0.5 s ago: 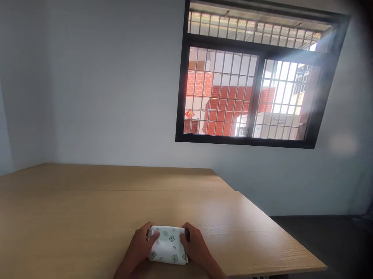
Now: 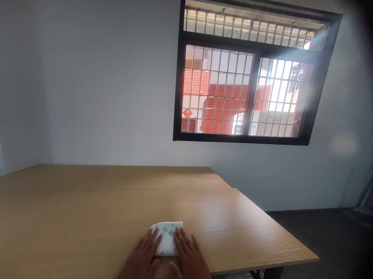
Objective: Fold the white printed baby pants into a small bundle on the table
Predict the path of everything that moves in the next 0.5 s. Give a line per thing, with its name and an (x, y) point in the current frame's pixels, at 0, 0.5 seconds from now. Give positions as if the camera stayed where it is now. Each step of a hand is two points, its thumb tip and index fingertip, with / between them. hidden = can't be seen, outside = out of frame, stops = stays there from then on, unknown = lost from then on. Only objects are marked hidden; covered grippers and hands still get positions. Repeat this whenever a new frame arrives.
left hand: (153, 256)/(162, 235) (137, 257)/(140, 240)
right hand: (171, 264)/(172, 233) (188, 259)/(190, 236)

